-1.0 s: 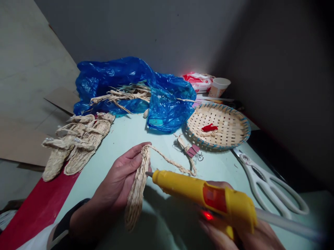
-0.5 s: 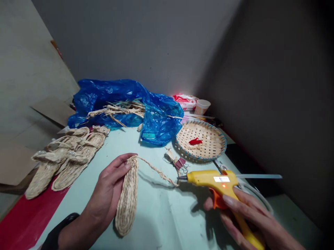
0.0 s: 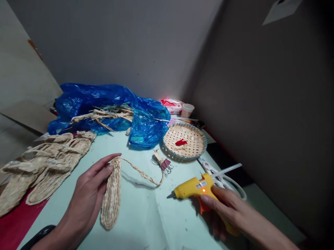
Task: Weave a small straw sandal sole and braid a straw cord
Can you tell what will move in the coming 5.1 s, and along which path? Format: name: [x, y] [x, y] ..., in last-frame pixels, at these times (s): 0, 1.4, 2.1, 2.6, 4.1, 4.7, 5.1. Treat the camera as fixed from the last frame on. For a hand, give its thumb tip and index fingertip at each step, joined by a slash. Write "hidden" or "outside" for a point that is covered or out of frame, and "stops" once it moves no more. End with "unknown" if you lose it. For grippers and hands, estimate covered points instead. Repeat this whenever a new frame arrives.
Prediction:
woven straw sandal sole with attached cord: [112, 194] [115, 199] [117, 198] [117, 197] [123, 197] [122, 198] [125, 190]
left hand: [119, 164]/[118, 154] [123, 171]/[124, 163] [124, 170]/[125, 164] [125, 169]/[125, 164] [126, 172]/[121, 166] [128, 172]/[123, 167] [120, 162]/[123, 160]

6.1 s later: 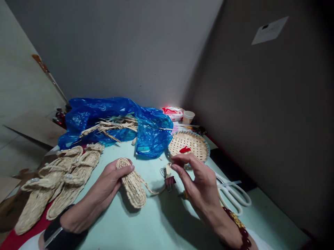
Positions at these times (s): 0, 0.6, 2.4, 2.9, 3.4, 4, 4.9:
woven straw sandal sole with attached cord: [131, 183] [146, 174] [164, 131] [147, 145] [134, 140] [145, 145] [136, 169]
left hand: [137, 165]/[133, 167] [152, 149]/[153, 151] [142, 133]/[141, 136] [151, 146]/[153, 140] [142, 140]/[140, 134] [150, 145]/[150, 137] [137, 169]/[140, 158]
right hand: [174, 166]/[172, 161] [156, 166]/[153, 163] [165, 130]/[162, 131] [152, 168]/[143, 159] [173, 154]/[166, 151] [163, 158]/[167, 181] [147, 181]/[143, 181]

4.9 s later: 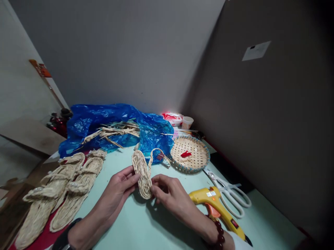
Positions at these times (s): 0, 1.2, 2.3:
left hand: [143, 174]/[145, 163] [134, 173]/[131, 168] [152, 181]/[147, 170]
right hand: [153, 186]/[148, 187] [155, 183]/[149, 191] [157, 177]/[164, 193]

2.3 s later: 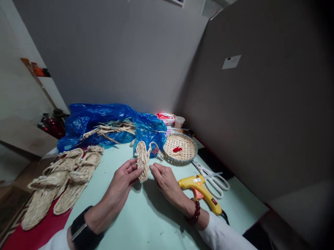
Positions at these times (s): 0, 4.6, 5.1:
right hand: [151, 166]/[156, 178] [216, 202]/[214, 206] [216, 203]/[214, 207]

